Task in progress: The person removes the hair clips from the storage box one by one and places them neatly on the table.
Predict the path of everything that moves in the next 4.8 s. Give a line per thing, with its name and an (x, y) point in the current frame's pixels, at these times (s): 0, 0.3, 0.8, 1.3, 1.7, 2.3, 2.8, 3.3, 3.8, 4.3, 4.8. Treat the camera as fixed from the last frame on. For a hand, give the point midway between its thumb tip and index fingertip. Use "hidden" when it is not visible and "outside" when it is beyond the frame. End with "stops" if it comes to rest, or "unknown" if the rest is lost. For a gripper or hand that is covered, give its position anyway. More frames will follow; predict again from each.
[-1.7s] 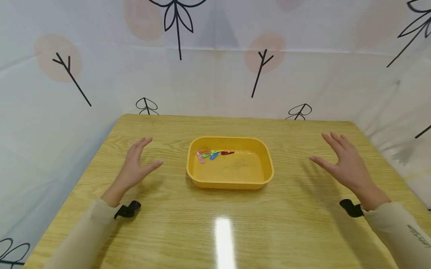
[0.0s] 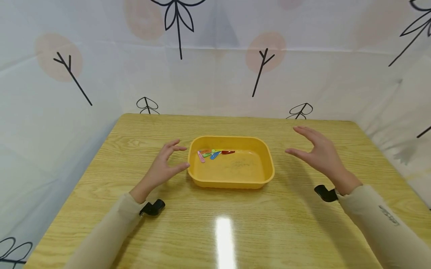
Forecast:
left hand: (193, 157) (197, 160) (200, 163) stops
right hand: (297, 141) (294, 140) (288, 139) (278, 135) (266, 133) (251, 133) (241, 136) (234, 143) (232, 151) (233, 155) (231, 160)

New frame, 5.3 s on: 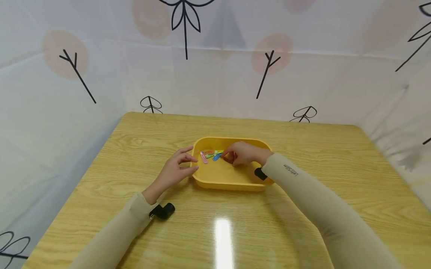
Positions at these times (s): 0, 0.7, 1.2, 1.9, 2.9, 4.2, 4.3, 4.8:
red hair clip: (227, 159) (226, 158) (225, 150) (232, 144) (255, 144) (276, 148) (277, 148) (283, 149)
right hand: (234, 162) (233, 159) (230, 152) (238, 145) (259, 144) (281, 148) (283, 148) (289, 148)

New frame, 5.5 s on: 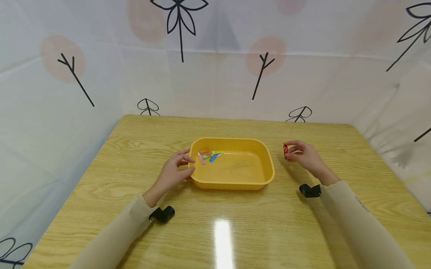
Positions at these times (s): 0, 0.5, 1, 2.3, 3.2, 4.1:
right hand: (292, 150) (293, 152) (292, 153) (291, 156) (293, 147) (278, 137)

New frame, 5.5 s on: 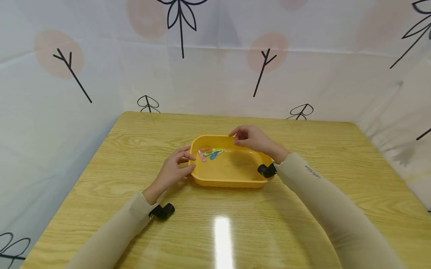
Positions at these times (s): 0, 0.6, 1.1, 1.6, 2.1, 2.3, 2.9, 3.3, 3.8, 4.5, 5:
yellow hair clip: (217, 149) (217, 149) (216, 150) (219, 156) (217, 157) (218, 157) (219, 157) (217, 152) (217, 145) (228, 136) (241, 133)
blue hair clip: (213, 155) (213, 155) (213, 155) (219, 162) (220, 166) stops
right hand: (238, 140) (230, 148) (227, 151) (226, 155) (224, 157) (224, 158) (225, 158) (224, 153) (222, 146) (234, 137) (246, 134)

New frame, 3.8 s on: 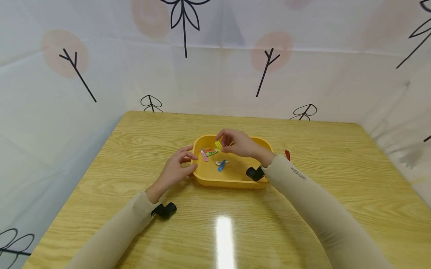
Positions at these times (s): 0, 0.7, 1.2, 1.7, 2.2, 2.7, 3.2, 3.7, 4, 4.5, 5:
yellow hair clip: (219, 145) (231, 136) (243, 133) (255, 133) (264, 135) (272, 140) (283, 144) (291, 147) (296, 150) (295, 153) (296, 155)
right hand: (224, 146) (236, 137) (249, 134) (260, 133) (269, 136) (278, 140) (289, 144) (298, 147) (303, 149) (303, 153) (303, 155)

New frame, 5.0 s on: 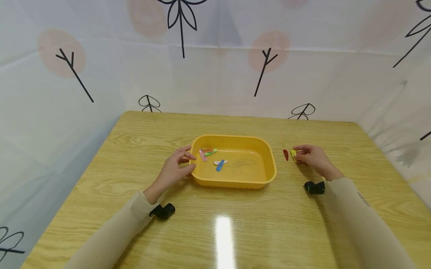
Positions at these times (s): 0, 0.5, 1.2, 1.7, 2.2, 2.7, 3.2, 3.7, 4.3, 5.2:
right hand: (301, 154) (299, 154) (300, 153) (301, 146) (294, 138) (284, 134) (267, 135) (253, 138) (239, 146) (230, 162)

